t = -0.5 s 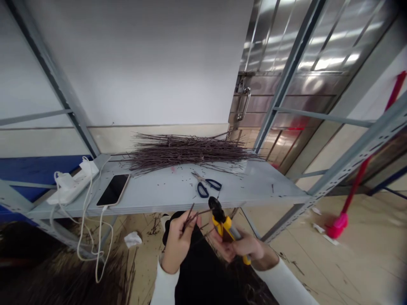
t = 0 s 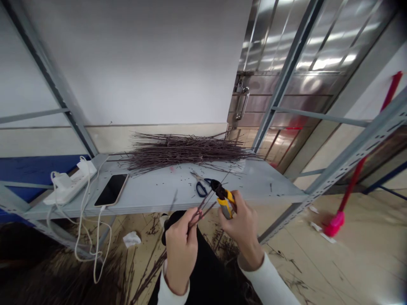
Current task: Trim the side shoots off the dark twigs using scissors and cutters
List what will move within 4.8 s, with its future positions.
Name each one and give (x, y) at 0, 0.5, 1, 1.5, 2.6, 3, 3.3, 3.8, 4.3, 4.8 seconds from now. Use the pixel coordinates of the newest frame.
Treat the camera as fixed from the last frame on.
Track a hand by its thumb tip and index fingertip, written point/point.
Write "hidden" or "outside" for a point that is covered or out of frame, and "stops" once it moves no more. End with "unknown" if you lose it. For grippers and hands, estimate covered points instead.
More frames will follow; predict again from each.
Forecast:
yellow-handled cutters: (225, 200) (215, 218) (224, 213) (225, 207) (228, 205) (222, 204) (222, 214) (273, 201) (267, 185) (229, 181)
small bunch of dark branching twigs: (190, 225) (181, 220) (189, 227) (187, 224) (199, 231) (195, 227) (190, 223) (180, 221) (175, 219) (169, 221)
left hand: (194, 218)/(202, 218) (190, 208)/(192, 220) (201, 218)/(201, 235) (197, 215)/(203, 230) (205, 222)/(212, 230) (202, 217)/(207, 229) (197, 214)/(201, 226) (188, 210)/(192, 222) (184, 210)/(188, 219) (178, 209)/(183, 219)
right hand: (221, 209)/(225, 202) (206, 238)/(206, 227) (221, 230)/(218, 213) (224, 216)/(224, 205) (226, 211)/(228, 202) (216, 213)/(218, 205) (218, 235)/(218, 225) (256, 214)/(254, 205) (257, 185)/(262, 186) (224, 185)/(228, 179)

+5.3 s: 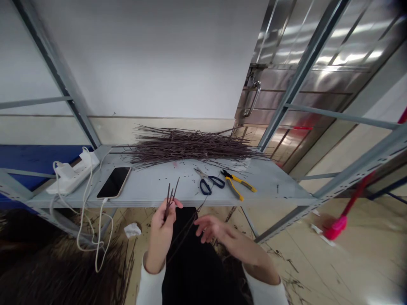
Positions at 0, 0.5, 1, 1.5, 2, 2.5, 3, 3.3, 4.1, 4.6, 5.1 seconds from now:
dark blue-handled scissors: (209, 180) (209, 180) (209, 180) (209, 180) (209, 180) (205, 180) (208, 180) (210, 179) (205, 212) stops
small bunch of dark branching twigs: (167, 212) (159, 215) (161, 208) (175, 202) (179, 197) (165, 202) (161, 209) (162, 209) (169, 210) stops
left hand: (174, 202)/(179, 209) (168, 202)/(171, 199) (169, 200)/(169, 192) (185, 204)/(189, 196) (188, 197)/(186, 195) (173, 201)/(170, 203) (171, 205)/(171, 206) (174, 206)/(173, 207) (182, 205)/(179, 205) (185, 209)/(180, 209) (183, 209)/(179, 211)
right hand: (210, 223)/(195, 224) (184, 226)/(186, 231) (193, 208)/(189, 221) (202, 177)/(198, 187) (247, 183)/(237, 180) (207, 188)/(207, 184) (210, 186)/(213, 180) (211, 185)/(214, 178) (195, 213)/(201, 208) (196, 216)/(203, 210) (196, 212)/(205, 211)

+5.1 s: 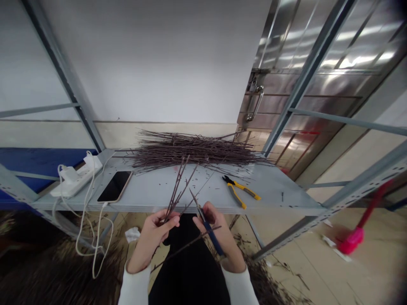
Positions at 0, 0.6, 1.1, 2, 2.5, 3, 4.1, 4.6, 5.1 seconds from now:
dark blue-handled scissors: (205, 222) (208, 231) (216, 237) (225, 235) (219, 222) (219, 222) (221, 223) (212, 207) (214, 232)
small bunch of dark branching twigs: (167, 219) (164, 220) (173, 225) (169, 228) (168, 229) (167, 228) (170, 229) (175, 224) (165, 226)
left hand: (181, 216)/(177, 217) (179, 218)/(177, 218) (188, 226)/(192, 231) (185, 231)/(190, 240) (185, 229)/(189, 241) (184, 227)/(189, 237) (187, 227)/(192, 237) (191, 218)/(196, 225) (179, 219)/(185, 226)
right hand: (194, 219)/(205, 219) (194, 233)/(198, 229) (216, 243)/(214, 250) (208, 237)/(219, 225) (210, 221)/(224, 217) (214, 221)/(227, 218) (212, 223)/(227, 220) (214, 206)/(219, 208) (201, 233)/(217, 231)

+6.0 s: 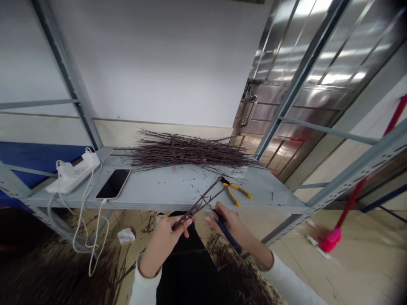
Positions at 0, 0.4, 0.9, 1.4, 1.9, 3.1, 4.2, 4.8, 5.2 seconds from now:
yellow-handled cutters: (234, 189) (234, 189) (234, 189) (234, 189) (234, 189) (230, 196) (223, 209) (215, 200) (214, 205)
dark blue-handled scissors: (221, 222) (220, 216) (222, 222) (221, 224) (212, 197) (206, 187) stops
small bunch of dark branching twigs: (179, 223) (173, 220) (174, 220) (165, 216) (165, 220) (167, 216) (175, 222) (188, 221) (176, 219)
left hand: (191, 218)/(189, 238) (187, 215)/(186, 233) (187, 215)/(186, 232) (179, 208)/(182, 215) (182, 212)/(187, 220) (182, 210)/(187, 221) (192, 217)/(195, 231) (199, 210)/(203, 218) (191, 207)/(192, 220)
right hand: (207, 218)/(218, 219) (210, 217)/(223, 216) (211, 223)/(224, 222) (213, 228)/(223, 226) (214, 202)/(217, 198) (237, 209)/(230, 196) (226, 223)/(217, 209) (214, 204)/(214, 194) (213, 217)/(208, 203)

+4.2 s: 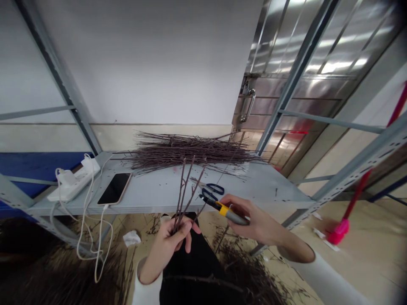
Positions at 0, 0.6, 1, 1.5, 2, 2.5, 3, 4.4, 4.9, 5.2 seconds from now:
yellow-handled cutters: (225, 211) (217, 201) (216, 206) (221, 224) (220, 209) (218, 207) (219, 222) (215, 220) (215, 210) (215, 207)
small bunch of dark branching twigs: (176, 226) (190, 224) (177, 222) (183, 222) (182, 220) (194, 220) (193, 222) (185, 219) (190, 219) (194, 219)
left hand: (193, 220)/(197, 234) (200, 212)/(205, 220) (192, 210)/(194, 223) (195, 213)/(196, 228) (190, 211)/(194, 220) (194, 219)/(200, 213) (200, 216)/(204, 222) (184, 216)/(190, 221) (188, 216)/(192, 217) (191, 217)/(197, 213)
right hand: (229, 224)/(219, 210) (217, 204)/(216, 194) (216, 217)/(210, 203) (229, 240)/(218, 234) (223, 223)/(216, 207) (214, 215)/(217, 202) (210, 229)/(211, 223) (215, 232)/(209, 224) (215, 223)/(211, 216) (213, 212)/(215, 201)

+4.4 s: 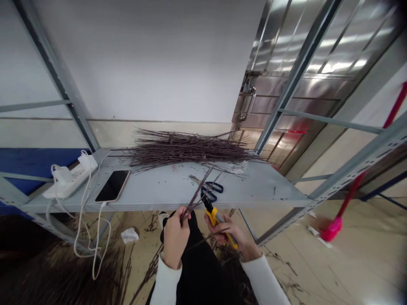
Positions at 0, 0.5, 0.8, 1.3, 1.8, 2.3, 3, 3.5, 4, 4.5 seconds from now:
yellow-handled cutters: (215, 218) (214, 208) (214, 204) (209, 216) (218, 222) (222, 209) (221, 207) (222, 224) (221, 229) (222, 209)
small bunch of dark branching twigs: (184, 217) (190, 217) (194, 217) (186, 214) (189, 216) (193, 217) (180, 220) (174, 223) (186, 222) (189, 221)
left hand: (183, 214)/(189, 219) (187, 214)/(191, 214) (191, 215)/(197, 211) (186, 213)/(193, 212) (192, 214)/(198, 216) (195, 215)/(201, 216) (189, 211)/(189, 225) (184, 215)/(183, 229) (196, 215)/(195, 229) (193, 217)/(197, 221)
right hand: (214, 229)/(209, 221) (215, 221)/(211, 214) (212, 210)/(215, 198) (203, 226)/(202, 218) (220, 241)/(212, 231) (219, 223)/(216, 205) (223, 217)/(221, 203) (226, 240)/(220, 230) (229, 252)/(219, 245) (224, 225)/(219, 210)

